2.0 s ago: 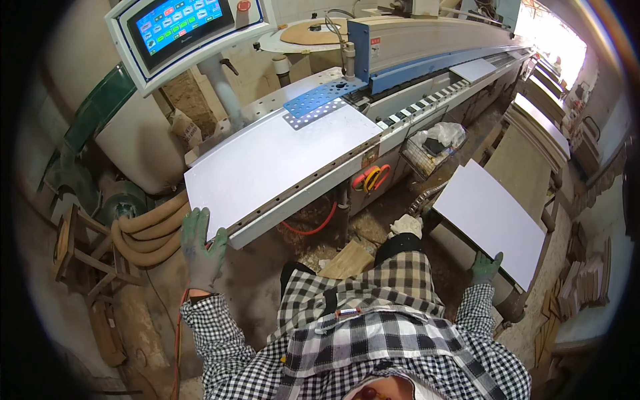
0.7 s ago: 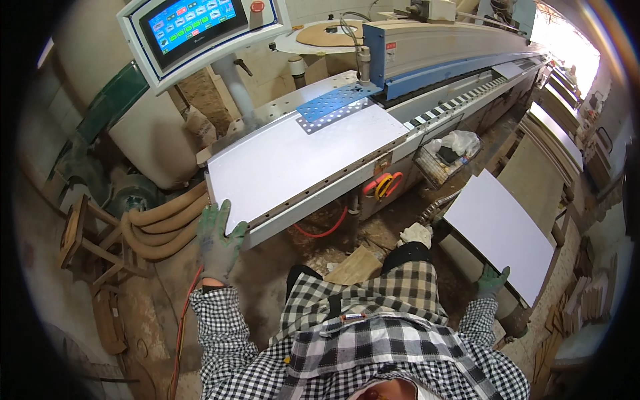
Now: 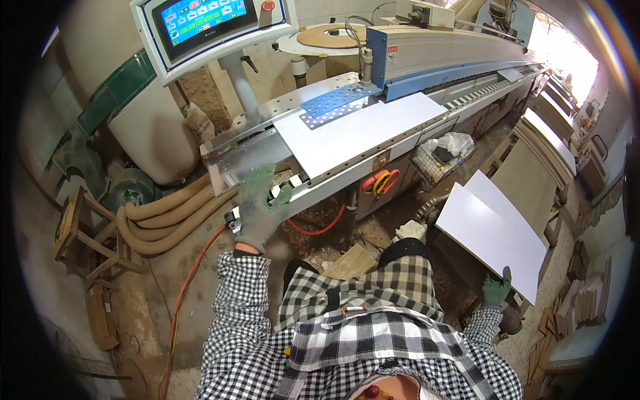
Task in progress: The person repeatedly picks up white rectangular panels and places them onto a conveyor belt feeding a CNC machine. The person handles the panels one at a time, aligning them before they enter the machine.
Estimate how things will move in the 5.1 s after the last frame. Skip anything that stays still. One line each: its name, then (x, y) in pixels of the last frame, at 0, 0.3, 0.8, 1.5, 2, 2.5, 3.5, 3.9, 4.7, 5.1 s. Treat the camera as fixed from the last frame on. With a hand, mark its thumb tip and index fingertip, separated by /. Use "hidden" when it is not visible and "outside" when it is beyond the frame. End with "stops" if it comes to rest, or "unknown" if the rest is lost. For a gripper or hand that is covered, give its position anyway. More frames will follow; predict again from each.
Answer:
white rectangular panel: (490, 238) (489, 228) (359, 185) (294, 160) (293, 159) (291, 160) (294, 161) (295, 159) (331, 145) (458, 102)
white rectangular panel: (490, 192) (490, 192) (490, 192) (490, 192) (500, 228) (496, 233) (493, 237) stops
left hand: (288, 192)/(272, 166) (281, 219)/(261, 187) (304, 269)/(280, 228) (246, 217)/(226, 193) (242, 221)/(222, 196) (242, 220)/(222, 196) (224, 228)/(210, 206) (225, 229)/(211, 205) (283, 197)/(262, 174) (277, 190)/(264, 169)
right hand: (505, 270)/(503, 265) (509, 276)/(506, 269) (396, 225)/(405, 198) (450, 210)/(452, 205) (471, 247)/(491, 236) (497, 260)/(489, 257) (502, 271)/(493, 268) (501, 271)/(495, 269) (502, 269)/(490, 269) (508, 274)/(505, 270)

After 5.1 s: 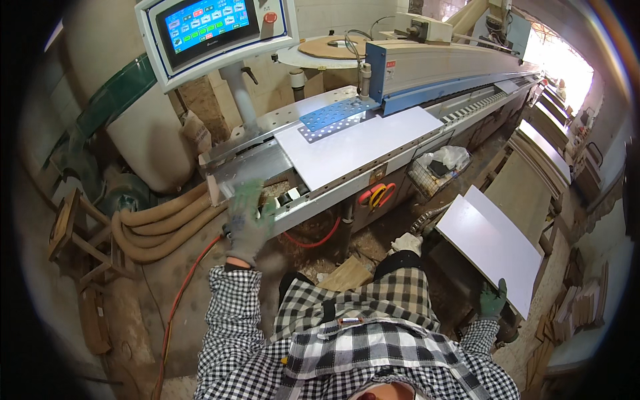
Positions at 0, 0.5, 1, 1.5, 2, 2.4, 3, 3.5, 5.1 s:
white rectangular panel: (487, 250) (419, 208) (293, 195) (305, 177) (320, 173) (326, 175) (328, 167) (297, 174) (479, 111)
white rectangular panel: (490, 205) (490, 205) (490, 205) (490, 205) (490, 205) (490, 205) (492, 247) (489, 248) (481, 251)
left hand: (274, 202)/(261, 181) (311, 270)/(293, 229) (233, 261)/(215, 239) (220, 234)/(206, 218) (212, 230)/(200, 216) (216, 233)/(203, 217) (216, 235)/(203, 216) (224, 238)/(206, 217) (287, 214)/(272, 186)
right hand: (503, 283)/(500, 280) (452, 266)/(455, 246) (327, 198)/(314, 203) (321, 296)/(323, 266) (329, 349)/(325, 321) (416, 246)/(425, 235) (467, 274)/(487, 265) (490, 278)/(484, 275) (491, 294)/(490, 288)

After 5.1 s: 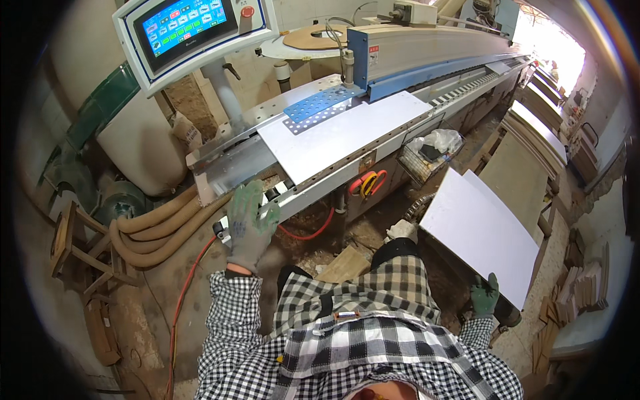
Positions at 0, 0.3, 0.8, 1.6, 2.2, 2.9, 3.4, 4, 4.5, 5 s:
white rectangular panel: (480, 235) (412, 199) (283, 187) (283, 160) (281, 164) (277, 170) (278, 165) (287, 158) (319, 146) (426, 100)
white rectangular panel: (478, 183) (478, 183) (478, 183) (490, 228) (479, 239) (479, 235) (476, 238) (478, 240) (478, 237) (421, 207)
left hand: (276, 210)/(260, 183) (310, 263)/(285, 220) (246, 262)/(222, 236) (220, 229)/(207, 207) (224, 229)/(208, 208) (213, 240)/(197, 222) (211, 239)/(200, 219) (221, 234)/(209, 213) (270, 202)/(250, 180) (316, 265)/(291, 218)
right hand: (492, 278)/(490, 272) (438, 263)/(439, 245) (323, 196)/(307, 203) (468, 246)/(489, 240) (469, 271)/(464, 269) (492, 260)/(483, 259) (491, 265)/(485, 262) (493, 265)/(482, 266) (491, 263)/(484, 258) (450, 250)/(449, 235)

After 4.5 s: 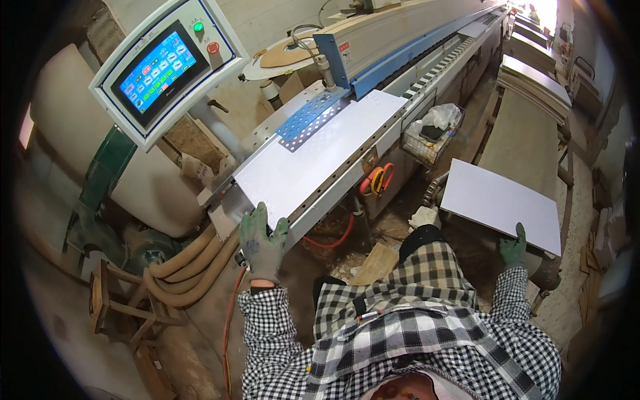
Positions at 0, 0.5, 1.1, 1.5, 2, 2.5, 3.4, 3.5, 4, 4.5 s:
white rectangular panel: (320, 155) (412, 81) (412, 81) (412, 81) (412, 81) (412, 81) (412, 81) (412, 81) hidden hidden
white rectangular panel: (502, 205) (434, 192) (273, 215) (303, 175) (296, 165) (307, 156) (307, 151) (307, 153) (314, 148) (334, 137)
left hand: (284, 223)/(260, 205) (339, 274)/(305, 234) (262, 287)/(237, 270) (239, 263)/(221, 249) (197, 292)/(191, 258) (207, 286)/(189, 263) (216, 290)/(202, 271) (216, 290)/(202, 271) (217, 287)/(202, 269) (229, 273)/(214, 256)
right hand: (521, 228)/(512, 225) (473, 228)/(468, 213) (322, 205)/(308, 205) (442, 216)/(434, 216) (435, 248)/(432, 252) (432, 250)/(433, 253) (413, 235)/(417, 237) stops

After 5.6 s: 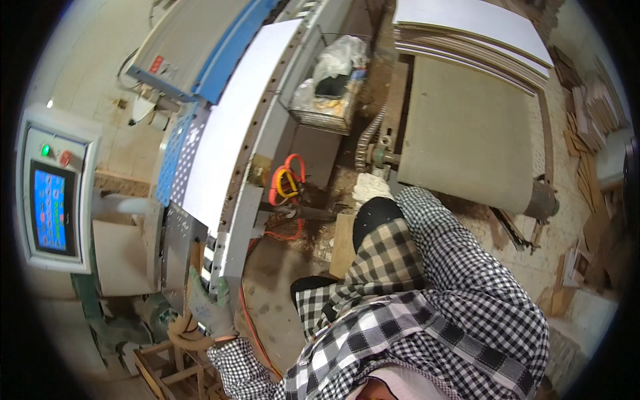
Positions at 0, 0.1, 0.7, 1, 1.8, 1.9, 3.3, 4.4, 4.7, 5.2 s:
white rectangular panel: (475, 22) (475, 22) (475, 22) (475, 22) (475, 22) (475, 22) (475, 117) (204, 278) (168, 313) (163, 296)
left hand: (220, 275)/(188, 263) (217, 273)/(186, 260) (217, 273)/(185, 260) (217, 274)/(185, 263) (214, 274)/(186, 261) (214, 275)/(187, 264) (228, 254)/(201, 244) (249, 322)/(218, 319) (223, 310)/(200, 309) (220, 284)/(199, 285)
right hand: (365, 190)/(371, 191) (376, 175)/(378, 179) (358, 193)/(363, 189) (364, 190)/(367, 187) (354, 195)/(361, 193) (354, 194)/(361, 192) (480, 181)/(470, 172) (284, 247)/(259, 240) (263, 215)/(252, 222) (373, 202)/(361, 204)

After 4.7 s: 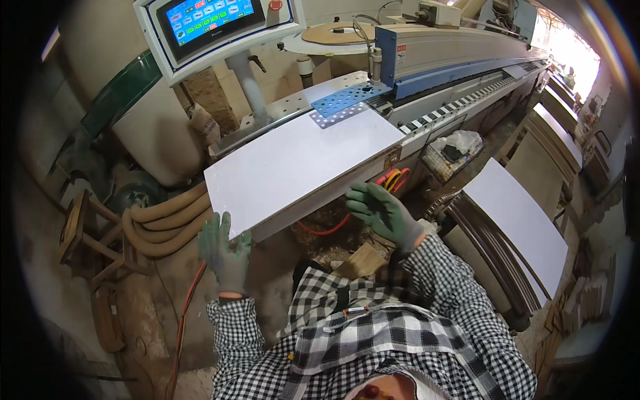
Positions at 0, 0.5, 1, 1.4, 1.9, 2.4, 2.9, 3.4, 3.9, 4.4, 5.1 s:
white rectangular panel: (300, 165) (333, 147) (445, 114) stops
white rectangular panel: (520, 222) (520, 222) (520, 222) (518, 229) (508, 235) (501, 229) (366, 188) (300, 165) (304, 162) (303, 163) (312, 156)
left hand: (246, 235)/(227, 215) (271, 211)/(252, 196) (292, 199)/(270, 175) (291, 199)/(273, 174) (292, 199)/(274, 178) (302, 205)/(281, 177) (315, 265)/(297, 230) (254, 224)/(233, 205) (239, 226)/(221, 208) (232, 228)/(221, 210) (243, 223)/(232, 201)
right hand: (376, 187)/(357, 187) (425, 245)/(415, 241) (468, 228)/(473, 220) (492, 244)/(514, 238) (503, 267)/(489, 270) (499, 281)/(511, 266) (406, 239)/(405, 212) (387, 207)/(370, 206) (397, 255)/(394, 248) (394, 257)/(392, 249) (392, 259)/(391, 250)

